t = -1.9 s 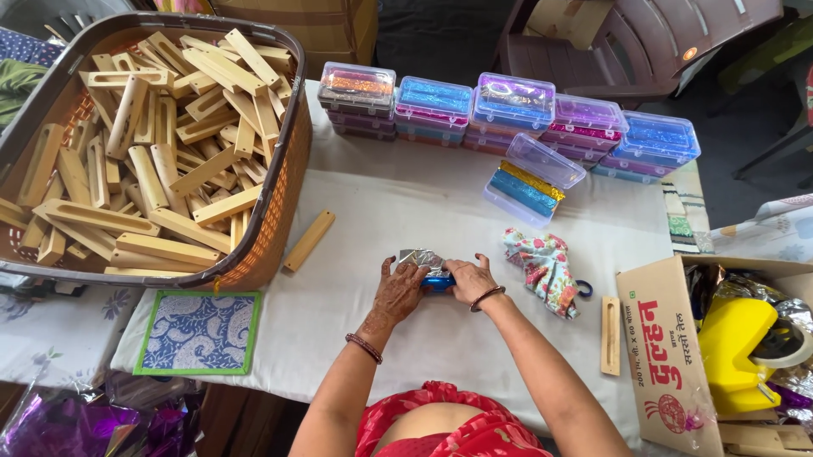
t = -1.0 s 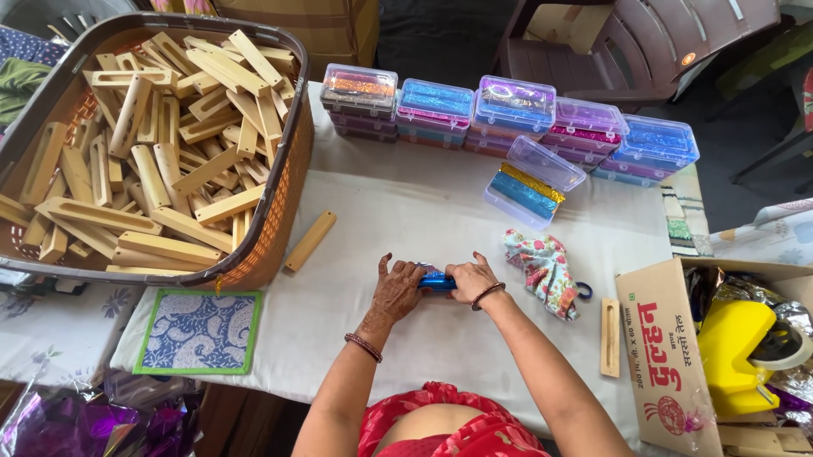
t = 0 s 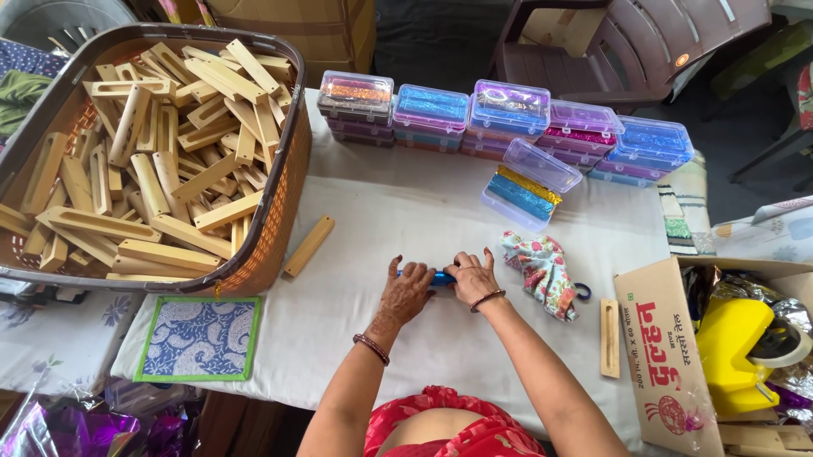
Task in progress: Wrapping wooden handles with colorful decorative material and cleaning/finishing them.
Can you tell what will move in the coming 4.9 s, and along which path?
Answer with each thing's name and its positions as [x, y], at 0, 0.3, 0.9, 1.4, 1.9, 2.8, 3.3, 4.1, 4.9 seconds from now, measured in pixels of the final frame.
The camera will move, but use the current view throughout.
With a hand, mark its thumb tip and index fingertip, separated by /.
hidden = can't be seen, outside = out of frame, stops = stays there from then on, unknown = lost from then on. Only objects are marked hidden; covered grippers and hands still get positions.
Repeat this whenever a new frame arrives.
blue metallic foil sheet: [438, 277] [440, 291] [443, 285] [440, 278] [438, 271] [512, 198] [507, 200] [511, 196] [515, 202]
left hand: [431, 291]/[428, 269] [429, 294]/[433, 281] [434, 293]/[435, 275] [431, 282]/[431, 271] [422, 277]/[432, 267] stops
right hand: [454, 283]/[446, 272] [455, 291]/[447, 282] [461, 291]/[449, 279] [457, 281]/[449, 273] [451, 284]/[442, 265] [533, 205]/[528, 197] [529, 208]/[519, 196] [534, 212]/[532, 187] [534, 219]/[531, 200]

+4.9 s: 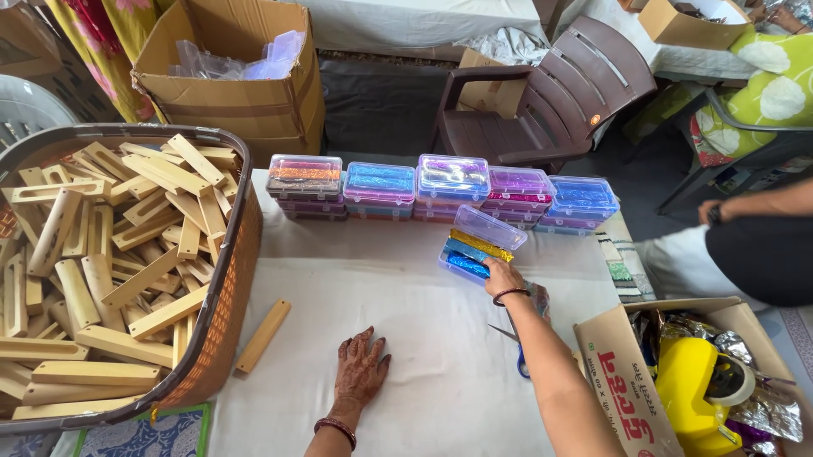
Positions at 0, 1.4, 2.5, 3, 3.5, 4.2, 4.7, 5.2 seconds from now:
blue metallic foil sheet: [469, 265] [418, 370] [422, 364] [421, 366] [420, 357] stops
left hand: [387, 357]/[380, 339] [403, 393]/[413, 372] [422, 400]/[422, 394] [416, 391]/[419, 387] [423, 382]/[415, 375] [415, 399]/[416, 376] [415, 395]/[409, 372] [417, 385]/[404, 370]
right hand: [489, 280]/[484, 262] [424, 363]/[432, 353] [433, 339]/[436, 336] [433, 412]/[430, 400] [438, 385]/[426, 372] [433, 387]/[440, 373] [432, 384]/[446, 375] [439, 383]/[429, 370]

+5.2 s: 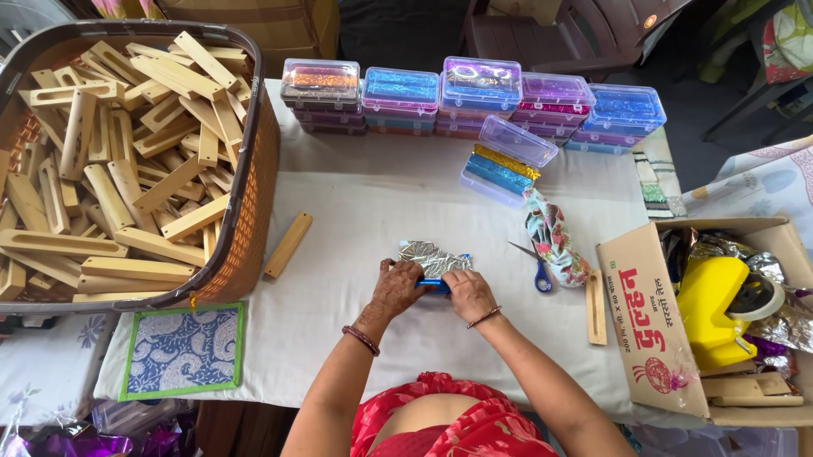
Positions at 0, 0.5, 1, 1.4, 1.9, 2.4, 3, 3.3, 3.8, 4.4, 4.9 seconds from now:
blue metallic foil sheet: [434, 269] [431, 267] [437, 276] [433, 272] [434, 269] [435, 280] [436, 271] [436, 267] [433, 270] [427, 271] [477, 193]
left hand: [433, 291]/[422, 278] [434, 283]/[430, 266] [433, 286]/[430, 268] [431, 275]/[429, 264] [428, 281]/[423, 262] [421, 284]/[422, 270] [423, 272]/[429, 268] [423, 272]/[429, 262] [423, 279]/[428, 259] [422, 271]/[425, 263] [421, 276]/[410, 260]
right hand: [455, 290]/[446, 278] [456, 274]/[443, 265] [447, 287]/[445, 269] [447, 284]/[445, 270] [457, 269]/[441, 259] [454, 285]/[441, 273] [452, 278]/[443, 265] [450, 279]/[440, 259] [447, 280]/[435, 259] [441, 273]/[432, 262] [492, 199]/[489, 193]

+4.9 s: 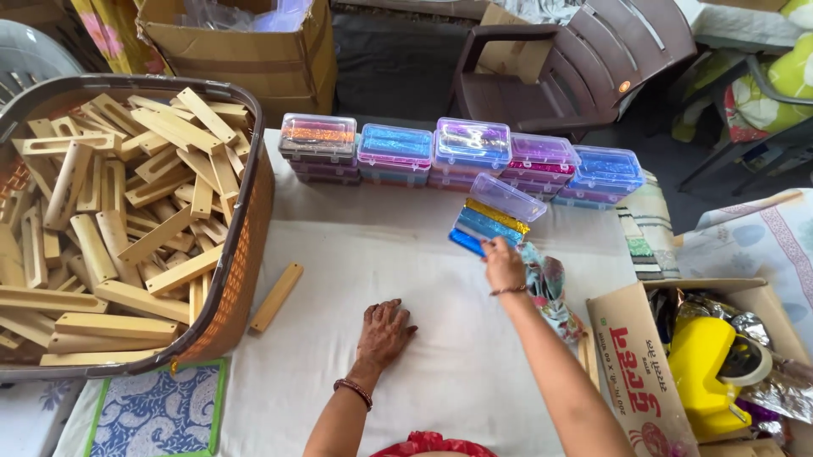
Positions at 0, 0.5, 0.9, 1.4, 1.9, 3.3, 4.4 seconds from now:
blue metallic foil sheet: [470, 244] [472, 226] [472, 229] [484, 239] [490, 237] [513, 213] [571, 120]
clear plastic hinged box: [494, 218] [494, 218] [494, 218] [494, 218] [494, 218] [517, 203] [571, 117]
right hand: [485, 250]/[482, 243] [484, 233]/[481, 222] [485, 235]/[482, 227] [528, 250]/[533, 237] [450, 246]/[465, 227] [528, 234]/[523, 228] [561, 156]/[555, 150]

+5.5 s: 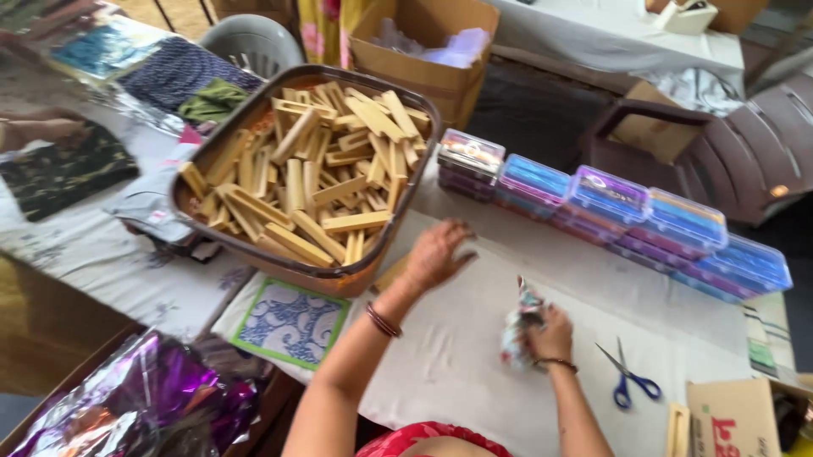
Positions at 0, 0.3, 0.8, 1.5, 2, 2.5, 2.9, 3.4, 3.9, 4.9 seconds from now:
floral cloth: [525, 328] [503, 341] [492, 336] [490, 349] [494, 346] [494, 348] [494, 351] [542, 385] [556, 370] [513, 399]
slotted wooden handle: [339, 192] [327, 215] [382, 190] [413, 320] stops
slotted wooden handle: [356, 221] [356, 221] hidden hidden [297, 182] [368, 156] [468, 273] [478, 342] [536, 384] [529, 389]
slotted wooden handle: hidden hidden hidden hidden hidden hidden [470, 269] [476, 335] [487, 341] [508, 354]
left hand: [475, 257]/[471, 238] [343, 231]/[345, 225] [369, 226]/[359, 222] [339, 203]/[334, 206] [307, 205]/[292, 202] [380, 170]/[364, 176] [454, 280]/[453, 272] [480, 354]/[473, 324] [517, 390]/[534, 370] [490, 388]/[500, 371]
right hand: [537, 325]/[546, 304] [493, 378]/[503, 348] [486, 375]/[495, 345] [484, 390]/[493, 359] [487, 386]/[498, 357] [489, 390]/[499, 360] [496, 384]/[502, 374] [547, 394]/[559, 380] [559, 396]/[564, 375] [517, 425]/[514, 406]

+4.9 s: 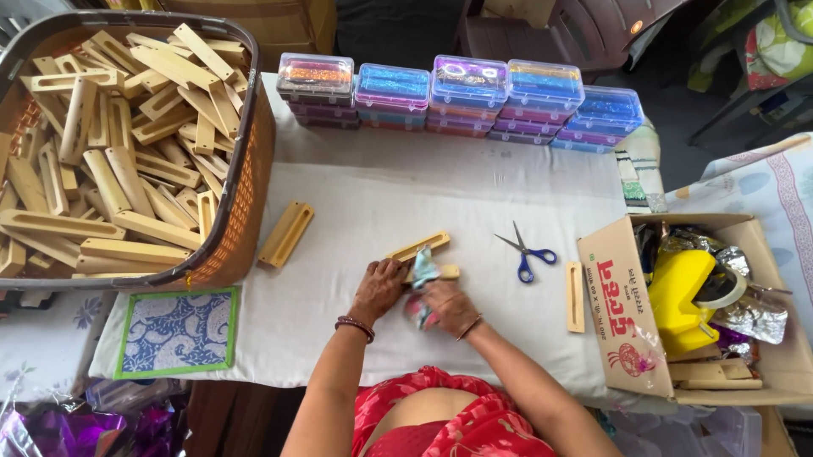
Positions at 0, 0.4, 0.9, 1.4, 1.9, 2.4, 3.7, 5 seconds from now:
floral cloth: [423, 286] [424, 252] [460, 249] [446, 255] [409, 254] [422, 246] [441, 250] [401, 244]
slotted wooden handle: [432, 273] [400, 273] [405, 271] [404, 266] [422, 264] [417, 266] stops
left hand: [399, 281]/[406, 263] [406, 288]/[402, 264] [398, 285]/[394, 267] [400, 280]/[391, 263] [389, 281]/[387, 261] [400, 284]/[391, 259] [389, 259]/[386, 241] [383, 249]/[393, 253]
right hand: [427, 308]/[422, 292] [420, 264]/[417, 251] [454, 265]/[449, 251] [447, 282]/[436, 259] [409, 286]/[397, 265] [411, 267]/[406, 258] [436, 264]/[433, 256] [399, 270]/[396, 255]

